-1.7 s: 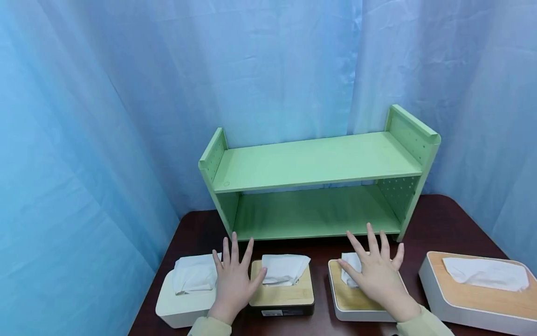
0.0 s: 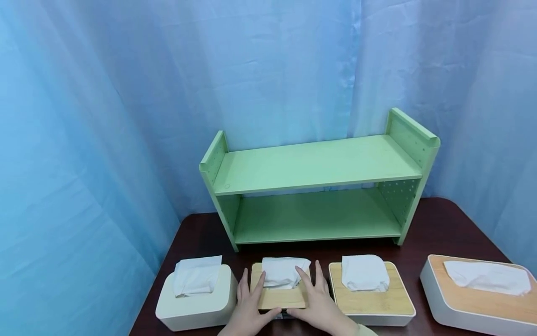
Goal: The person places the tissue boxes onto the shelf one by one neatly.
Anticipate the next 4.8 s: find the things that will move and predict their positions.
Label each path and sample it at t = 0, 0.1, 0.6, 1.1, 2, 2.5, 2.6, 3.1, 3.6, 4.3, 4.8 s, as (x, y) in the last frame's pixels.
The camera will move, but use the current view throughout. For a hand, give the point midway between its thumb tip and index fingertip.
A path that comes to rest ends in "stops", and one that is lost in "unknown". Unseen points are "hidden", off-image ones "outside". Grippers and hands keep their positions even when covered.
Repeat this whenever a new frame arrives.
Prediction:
dark tissue box with wooden lid: (281, 288) (282, 288) (283, 287) (281, 287) (283, 252) (286, 245) (286, 245) (285, 244) (282, 238) (279, 231) (279, 231)
left hand: (278, 287) (278, 288) (279, 291) (276, 291) (276, 257) (280, 250) (281, 250) (281, 248) (277, 241) (272, 233) (274, 242)
right hand: (295, 285) (296, 289) (298, 291) (297, 292) (300, 256) (303, 248) (303, 248) (303, 247) (301, 240) (300, 232) (304, 234)

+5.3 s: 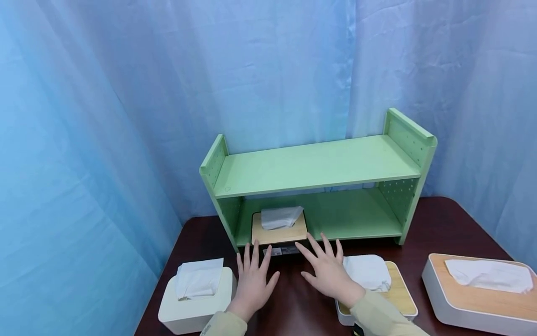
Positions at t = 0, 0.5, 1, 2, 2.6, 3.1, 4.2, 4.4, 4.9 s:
dark tissue box with wooden lid: (279, 232) (278, 229) (274, 221) (272, 214) stops
left hand: (280, 257) (278, 253) (275, 242) unknown
right hand: (303, 256) (301, 251) (296, 241) (296, 234) (309, 233) (328, 249) (390, 270) (392, 281) (385, 291)

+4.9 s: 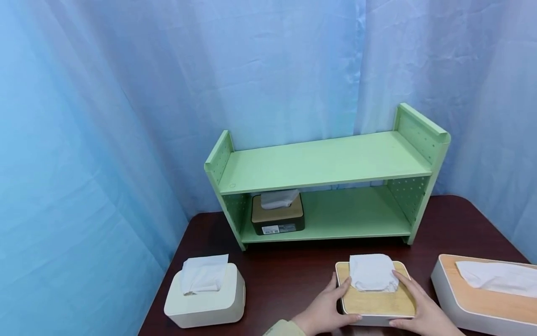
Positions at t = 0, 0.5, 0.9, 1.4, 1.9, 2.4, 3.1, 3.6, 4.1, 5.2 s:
white tissue box with bamboo lid: (378, 292) (378, 292) (378, 293) (370, 285) (356, 256) (351, 246) (354, 243) (350, 234) (349, 226) (351, 224)
left hand: (359, 294) (359, 295) (361, 296) (353, 290) (339, 266) (337, 254) (339, 250) (338, 240) (336, 230) (348, 261)
right hand: (392, 292) (390, 292) (391, 293) (384, 288) (371, 262) (366, 250) (367, 247) (367, 238) (367, 227) (371, 254)

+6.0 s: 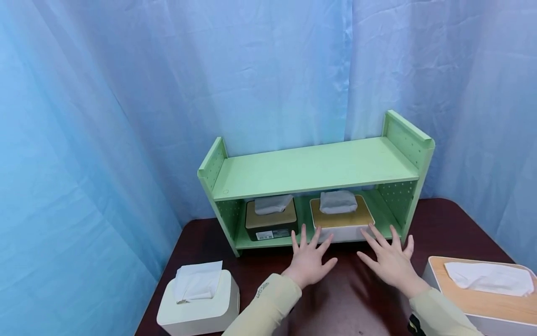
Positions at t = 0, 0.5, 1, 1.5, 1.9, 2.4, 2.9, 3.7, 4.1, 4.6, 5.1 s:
all-white tissue box: (198, 301) (198, 301) (198, 301) (198, 301) (198, 301) (198, 301) (198, 301) (200, 300) (207, 299) (227, 299) (246, 298)
left hand: (339, 245) (338, 237) (336, 234) (338, 245) (327, 262) (297, 274) (233, 274) (189, 292) (195, 293) (215, 296) (238, 295)
right hand: (361, 238) (359, 231) (356, 229) (359, 236) (356, 257) (349, 274) (337, 278) (303, 277) (277, 284) (264, 296) (267, 299)

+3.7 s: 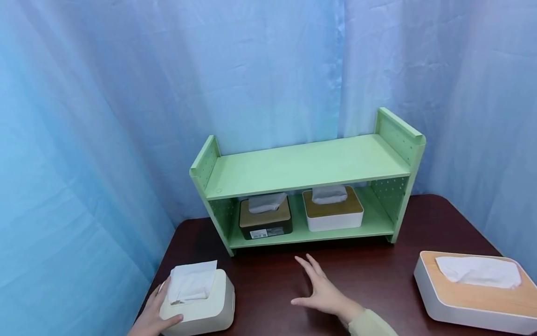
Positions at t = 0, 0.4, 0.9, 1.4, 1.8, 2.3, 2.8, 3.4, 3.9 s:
all-white tissue box: (194, 301) (201, 300) (221, 299) (241, 297) (248, 297) (263, 292) (277, 288) (288, 292) (289, 285)
left hand: (183, 293) (188, 294) (209, 297) (232, 295) (240, 295) (256, 290) (267, 286) (271, 295) (272, 290)
right hand: (297, 275) (271, 282) (258, 295) (262, 298) (267, 297) (282, 292) (296, 290) (309, 293) (310, 288)

